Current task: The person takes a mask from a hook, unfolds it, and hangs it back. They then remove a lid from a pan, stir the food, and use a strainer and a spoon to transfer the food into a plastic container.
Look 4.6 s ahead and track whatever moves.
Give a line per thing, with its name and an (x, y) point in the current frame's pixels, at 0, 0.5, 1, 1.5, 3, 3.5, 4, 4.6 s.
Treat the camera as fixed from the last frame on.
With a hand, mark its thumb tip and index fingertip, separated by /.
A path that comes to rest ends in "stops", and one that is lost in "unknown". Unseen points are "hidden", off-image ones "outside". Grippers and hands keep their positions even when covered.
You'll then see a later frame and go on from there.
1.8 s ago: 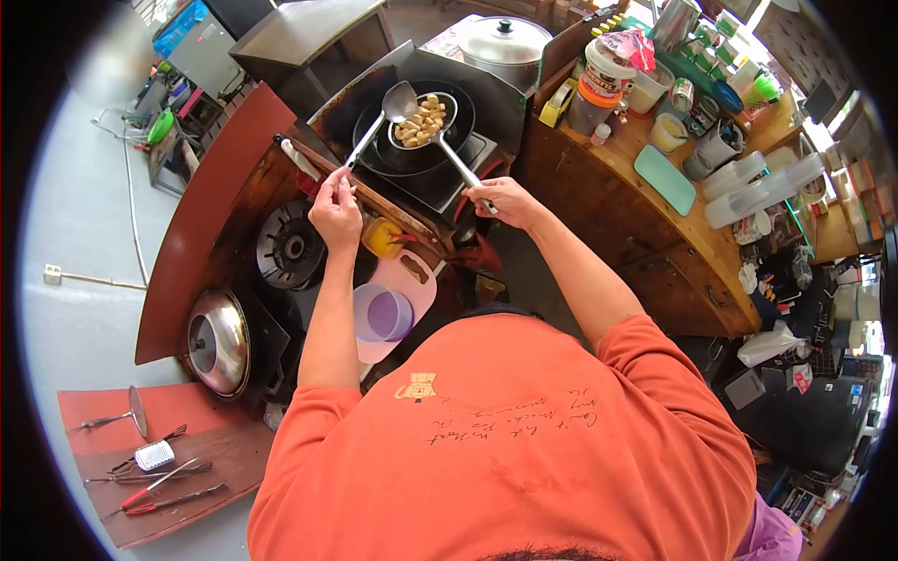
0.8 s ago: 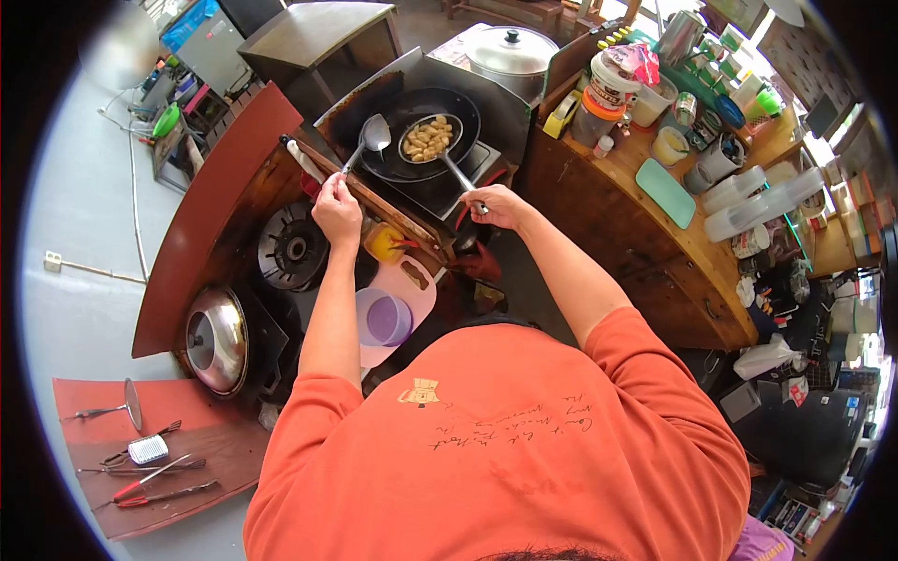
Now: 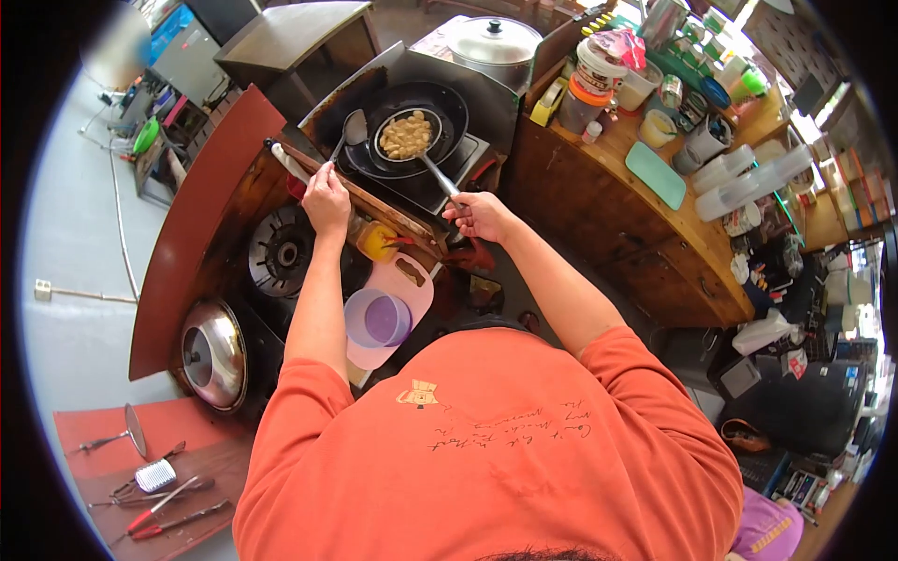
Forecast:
metal mesh strainer with long handle: (413, 140) (418, 149) (423, 150) (426, 143) (407, 109) (409, 119) (397, 126) (428, 130)
long metal spoon (wok spatula): (347, 139) (371, 156) (396, 153) stops
batch of golden fried food pieces: (406, 136) (414, 145) (424, 145) (432, 138) (435, 139) (433, 138) stops
left hand: (331, 166)/(331, 159) (342, 164)/(334, 162) (431, 187)/(427, 190) (413, 176)/(411, 181) (373, 154)/(370, 156) (373, 180)/(371, 165) (366, 198)/(365, 183) (386, 193)/(384, 184)
right hand: (454, 193)/(452, 201) (448, 191)/(443, 204) (427, 214)/(418, 224) (561, 273)/(555, 279) (602, 351)/(600, 356) (590, 297)/(589, 297) (563, 299)/(561, 297) (577, 318)/(577, 317)

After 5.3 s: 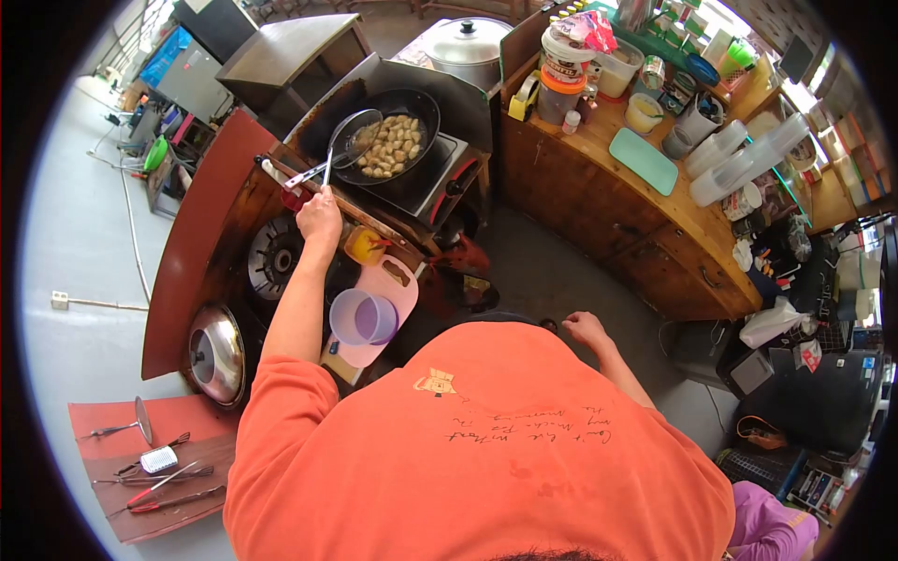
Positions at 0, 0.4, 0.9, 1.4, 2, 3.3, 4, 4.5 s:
metal mesh strainer with long handle: (351, 142) (352, 142) (363, 134) (351, 148) (360, 140) (354, 133) (340, 137) (352, 112)
long metal spoon (wok spatula): (334, 161) (334, 161) (334, 161) (334, 161) (334, 161) (334, 161) (334, 161) (303, 167)
left hand: (326, 193)/(323, 193) (327, 193)/(325, 193) (338, 182)/(335, 181) (326, 201)/(324, 189) (321, 210)/(324, 190) (377, 195)/(362, 184) (356, 180)/(351, 177) (313, 172)/(293, 178)
right hand: (565, 321)/(567, 320) (565, 322)/(569, 320) (566, 322)/(567, 323) (568, 328)/(570, 326) (564, 325)/(566, 324) (418, 251)/(418, 256) (384, 219)/(394, 228) (408, 189)/(417, 195)

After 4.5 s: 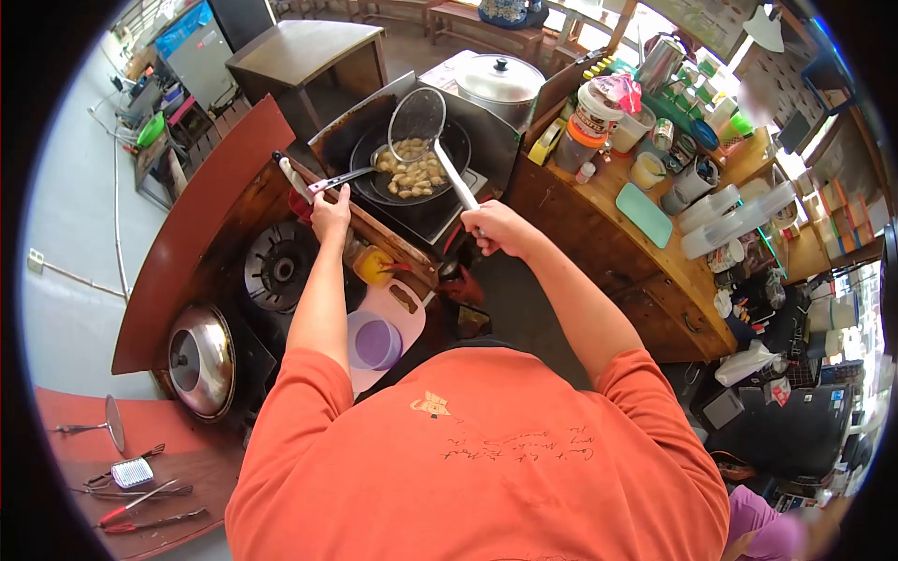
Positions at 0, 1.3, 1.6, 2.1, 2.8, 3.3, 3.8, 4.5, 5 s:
metal mesh strainer with long handle: (421, 129) (441, 118) (455, 117) (464, 114) (452, 111) (428, 125) (441, 150) (444, 156) (448, 145)
long metal spoon (wok spatula): (356, 174) (350, 161) (360, 169) (399, 165) (392, 155) (350, 163) (368, 197) (389, 147) (356, 160)
left hand: (347, 181)/(320, 183) (319, 166)/(314, 165) (331, 175)/(326, 174) (371, 172)/(366, 171) (365, 166)/(360, 163) (321, 159)/(316, 159) (318, 179)/(324, 184) (360, 142)/(358, 139) (312, 148)/(313, 148)
right hand: (465, 219)/(472, 226) (491, 199)/(499, 207) (505, 200)/(515, 203) (512, 197)/(518, 203) (500, 190)/(505, 200) (503, 166)/(506, 166) (521, 180)/(528, 178) (503, 176)/(515, 175) (511, 191)/(519, 188)

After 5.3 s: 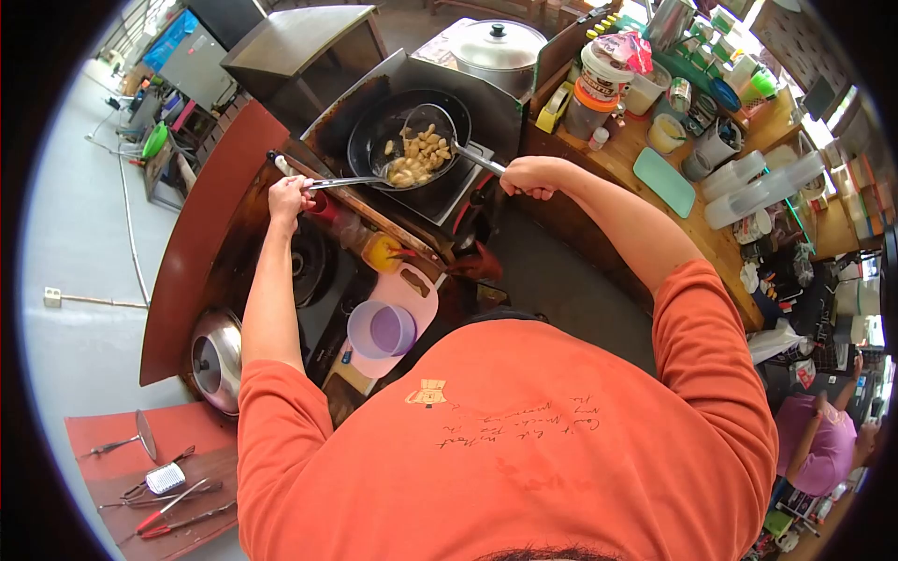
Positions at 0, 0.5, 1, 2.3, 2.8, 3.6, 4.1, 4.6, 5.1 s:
long metal spoon (wok spatula): (365, 180) (366, 182) (374, 145) (356, 172) (368, 173) (354, 165) (383, 159) (387, 144) (376, 141)
left hand: (305, 172)/(308, 175) (306, 182)/(311, 184) (324, 146)/(327, 145) (296, 163)/(300, 166) (296, 175)/(303, 176) (316, 177)/(314, 177) (352, 168)/(354, 167) (352, 163)/(350, 167) (337, 168)/(335, 164)
right hand: (512, 188)/(522, 184) (505, 180)/(517, 177) (496, 175)/(508, 176) (511, 187)/(521, 184) (493, 188)/(506, 189) (486, 196)/(498, 198) (482, 198)/(495, 201) (488, 200)/(501, 204) (478, 198)/(490, 201)

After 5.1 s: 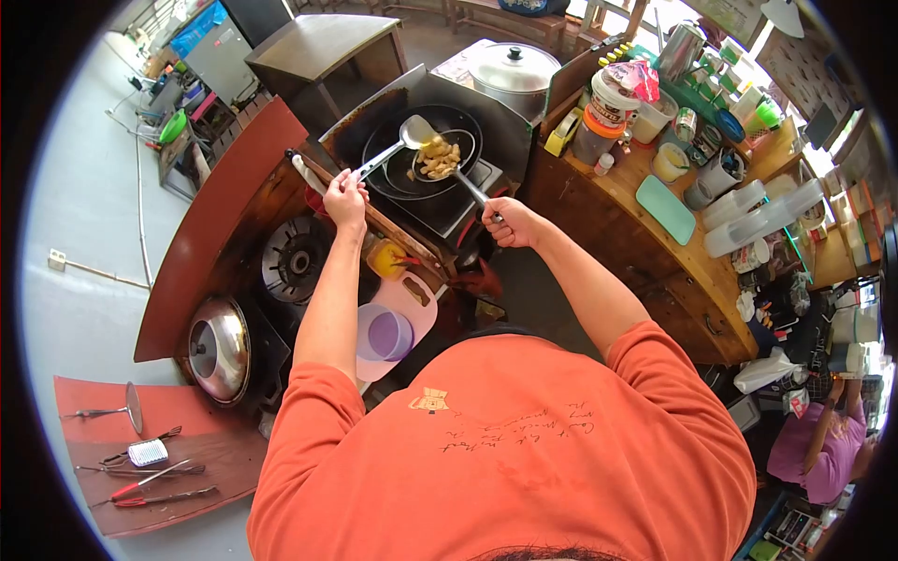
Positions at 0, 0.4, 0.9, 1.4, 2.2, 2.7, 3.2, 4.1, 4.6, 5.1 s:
metal mesh strainer with long handle: (446, 158) (439, 158) (440, 154) (431, 166) (414, 165) (399, 159) (400, 160) (404, 148) (424, 155) (459, 148)
long metal spoon (wok spatula): (391, 149) (367, 169) (384, 179) (378, 154) (379, 180) (371, 187) stops
translucent round plastic container: (382, 332) (382, 332) (382, 332) (382, 332) (382, 332) (382, 332) (379, 334) (446, 302) (615, 315) (652, 327)
batch of golden fried food pieces: (438, 157) (432, 157) (429, 154) (422, 165) (407, 162) (394, 154) (402, 152) (408, 141) (426, 151) (462, 143)
left hand: (353, 171)/(351, 167) (339, 183)/(336, 180) (343, 192)/(345, 192) (335, 176)/(331, 174) (348, 182)/(342, 188) (419, 211)/(421, 210) (390, 213)/(397, 212) (391, 209)/(397, 205) (427, 191)/(428, 193) (455, 190)/(460, 193)
right hand: (484, 211)/(495, 214) (484, 214)/(500, 216) (495, 225)/(509, 229) (471, 234)/(487, 238) (440, 242)/(448, 248) (398, 250)/(410, 263) (383, 334)/(413, 346) (485, 297)/(491, 315) (650, 302)/(657, 311) (682, 313)/(670, 307)

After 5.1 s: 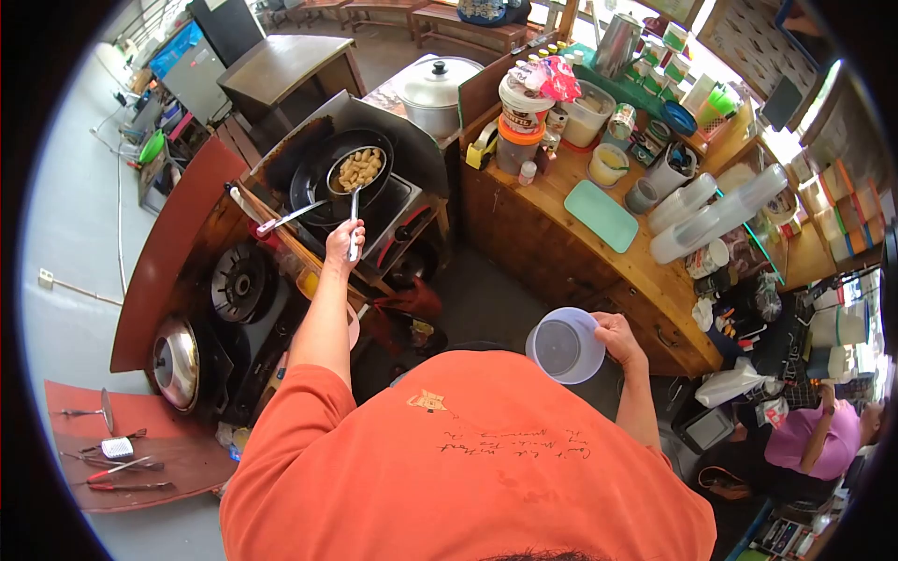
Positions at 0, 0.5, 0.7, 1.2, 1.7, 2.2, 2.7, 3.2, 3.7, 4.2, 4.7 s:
metal mesh strainer with long handle: (356, 174) (345, 168) (337, 165) (331, 168) (334, 178) (339, 183) (337, 182) (331, 174) (342, 171) (331, 167) (323, 179)
translucent round plastic container: (565, 346) (566, 332) (567, 327) (575, 327) (572, 332) (567, 333) (566, 333) (569, 332) (608, 257) (607, 252) (547, 242)
batch of golden fried food pieces: (359, 168) (346, 162) (338, 159) (330, 161) (333, 176) (336, 181) (333, 179) (326, 170) (339, 170) (330, 162) (324, 175)
left hand: (354, 215)/(360, 217) (347, 222)/(353, 222) (343, 221)/(349, 220) (344, 236)/(349, 233) (342, 233)/(349, 232) (345, 231)/(351, 230) (351, 236)/(357, 237) (348, 234)/(355, 235) (339, 227)/(345, 225) (334, 231)/(343, 231) (319, 239)/(327, 231)
right hand: (596, 331)/(583, 324) (598, 302)/(581, 302) (598, 296)/(578, 297) (607, 305)/(583, 303) (606, 316)/(583, 314) (601, 315)/(576, 316) (600, 312)/(580, 310) (601, 312)/(581, 310) (641, 275)/(637, 251) (643, 274)/(632, 251) (589, 248)/(579, 243)

